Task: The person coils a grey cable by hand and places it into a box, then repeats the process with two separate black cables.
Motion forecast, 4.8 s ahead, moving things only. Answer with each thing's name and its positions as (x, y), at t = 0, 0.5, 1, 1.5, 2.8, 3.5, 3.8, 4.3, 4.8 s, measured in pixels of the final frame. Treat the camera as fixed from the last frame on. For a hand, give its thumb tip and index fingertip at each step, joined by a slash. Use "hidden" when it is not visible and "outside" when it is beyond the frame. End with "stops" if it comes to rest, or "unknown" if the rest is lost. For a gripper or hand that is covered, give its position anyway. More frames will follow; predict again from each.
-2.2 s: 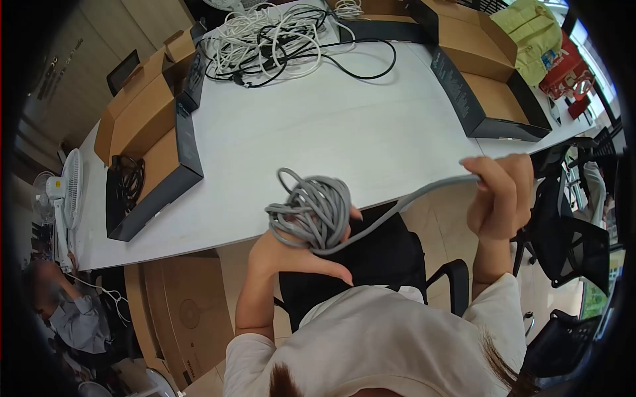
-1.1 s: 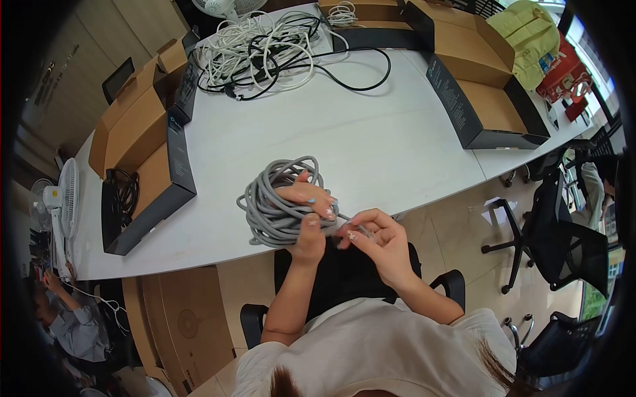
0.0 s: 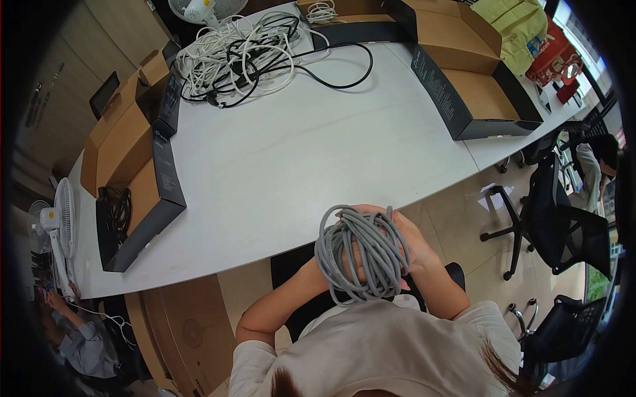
grey cable: (363, 253) (376, 242) (414, 206) (346, 177) (323, 187) (328, 193) (324, 194) (330, 201) (325, 203)
left hand: (381, 262)/(393, 241) (390, 270)/(406, 241) (409, 258)/(420, 221) (370, 228)/(318, 136) (320, 211)/(314, 162) (316, 211)/(318, 165) (313, 210)/(318, 168) (318, 215)/(324, 170) (301, 212)/(317, 174)
right hand: (381, 205)/(350, 209) (407, 197)/(364, 196) (396, 180)/(368, 178) (360, 181)/(372, 139) (355, 168)/(353, 166) (352, 167)/(351, 165) (351, 175)/(354, 175) (353, 181)/(356, 179) (352, 197)/(359, 188)

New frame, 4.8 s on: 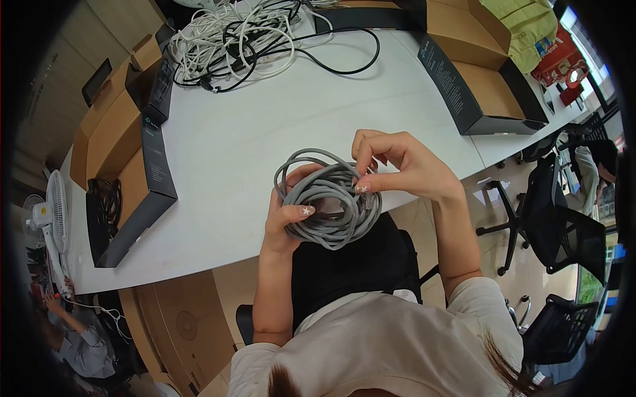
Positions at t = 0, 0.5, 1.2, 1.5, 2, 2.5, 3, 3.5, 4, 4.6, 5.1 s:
grey cable: (330, 200) (331, 200) (327, 173) (341, 169) (355, 165) (507, 70) (467, 70) (465, 68) (457, 64) (458, 58) (458, 58)
left hand: (303, 209)/(320, 166) (303, 209)/(323, 171) (335, 203)/(297, 143) (347, 215)/(304, 138) (310, 208)/(304, 140) (302, 189)/(322, 149) (326, 180)/(331, 155) (336, 180)/(335, 157) (339, 183)/(337, 160) (335, 185)/(339, 165) (332, 188)/(339, 172)
right hand: (361, 196)/(368, 185) (357, 201)/(360, 185) (346, 198)/(357, 134) (358, 183)/(366, 135) (370, 173)/(378, 130) (525, 76)/(517, 73) (474, 64)/(472, 70) (472, 61)/(470, 67) (471, 56)/(469, 63) (341, 26)/(345, 18) (310, 11)/(316, 16)

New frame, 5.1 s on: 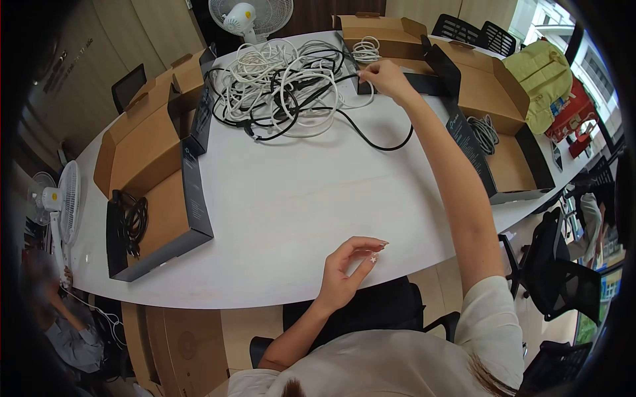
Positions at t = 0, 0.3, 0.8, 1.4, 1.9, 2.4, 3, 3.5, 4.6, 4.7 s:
thick black cable: (378, 109) (373, 85) (412, 66) (425, 114) (325, 126) (266, 171) (319, 260) (368, 307) (274, 289) (287, 299)
left hand: (370, 257)/(377, 245) (343, 251)/(346, 237) (362, 143)/(350, 109) (362, 206)/(350, 219) (329, 156)/(327, 192) (177, 221)/(176, 235) (259, 273)/(220, 251) (346, 358)/(325, 348) (286, 259)/(296, 254) (317, 261)/(315, 250)
right hand: (359, 77)/(363, 82) (378, 45)/(380, 49) (465, 46)/(453, 36) (544, 47)/(530, 34) (446, 44)/outside (300, 196)/(301, 190) (329, 275)/(333, 265) (353, 330)/(370, 298) (302, 274)/(305, 265) (308, 272)/(314, 265)

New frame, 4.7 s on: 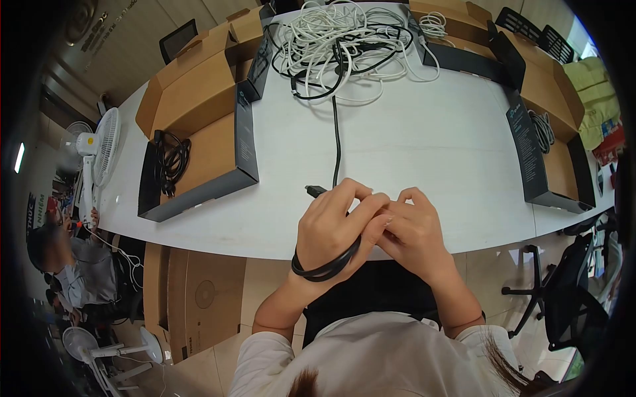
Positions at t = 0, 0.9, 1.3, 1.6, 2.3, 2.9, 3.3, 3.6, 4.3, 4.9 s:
thick black cable: (330, 256) (376, 277) (307, 220) (307, 219) (306, 229) (325, 264) (329, 274) (320, 272) (222, 226) (257, 286)
left hand: (383, 211)/(380, 200) (335, 327)/(314, 324) (196, 304)/(189, 347) (199, 207)/(174, 164) (204, 256)/(165, 197) (343, 264)/(316, 233) (316, 245)/(306, 249) (299, 256)/(300, 263) (180, 300)/(215, 317) (166, 340)/(203, 354)
right hand: (363, 227)/(372, 220) (407, 200)/(423, 197) (354, 209)/(356, 197) (339, 226)/(336, 216) (357, 223)/(366, 215) (375, 275)/(377, 263) (381, 121)/(369, 103) (370, 92)/(372, 88) (381, 64)/(385, 67) (396, 62)/(400, 66)

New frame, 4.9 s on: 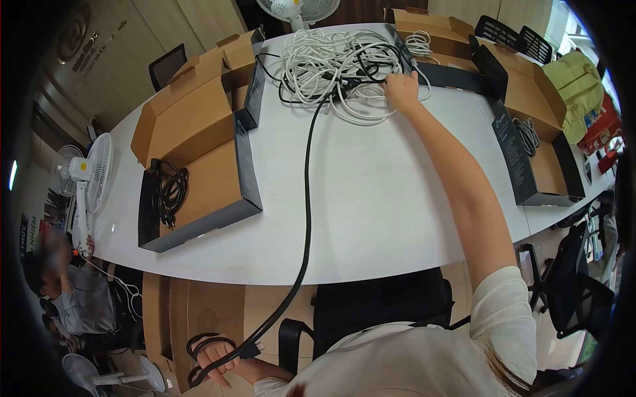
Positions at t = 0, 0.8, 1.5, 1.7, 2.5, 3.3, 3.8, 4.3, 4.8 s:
thick black cable: (273, 313) (160, 235) (144, 238) (179, 257) (359, 316) (455, 358) (355, 268) (428, 285) (437, 350)
left hand: (186, 373)/(225, 383) (157, 335)/(183, 371) (163, 343)/(180, 367) (154, 349)/(138, 347) (313, 316)/(222, 248) (428, 394)/(429, 376) (284, 332)/(275, 202) (456, 320)/(465, 230) (439, 381)/(427, 376)
right hand: (387, 85)/(390, 89) (335, 106)/(332, 102) (295, 50)/(300, 47) (354, 77)/(357, 68) (499, 309)/(513, 300) (598, 216)/(592, 200) (445, 276)/(461, 267) (472, 319)/(493, 307) (467, 306)/(489, 287)

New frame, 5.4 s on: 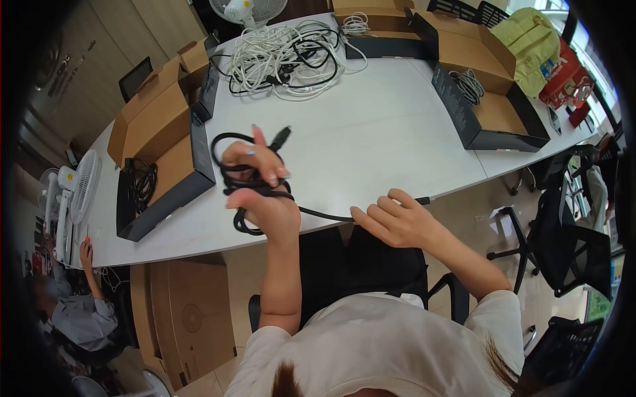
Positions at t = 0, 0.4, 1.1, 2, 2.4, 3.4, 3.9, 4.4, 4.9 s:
thick black cable: (258, 184) (356, 201) (364, 246) (364, 234) (346, 188) (341, 220) (340, 211) (335, 171) (331, 182)
left hand: (223, 207)/(252, 141) (390, 266)/(386, 200) (340, 276)/(337, 284) (343, 264)/(333, 268) (324, 197)/(315, 210) (355, 249)/(358, 238) (336, 230)/(324, 202) (329, 167)/(331, 153) (306, 155)/(322, 165)
right hand: (370, 217)/(364, 210) (397, 218)/(390, 210) (390, 250)/(329, 203) (382, 262)/(355, 219) (359, 205)/(352, 178) (352, 232)/(336, 196) (356, 207)/(338, 184) (342, 172)/(338, 142) (326, 177)/(327, 150)

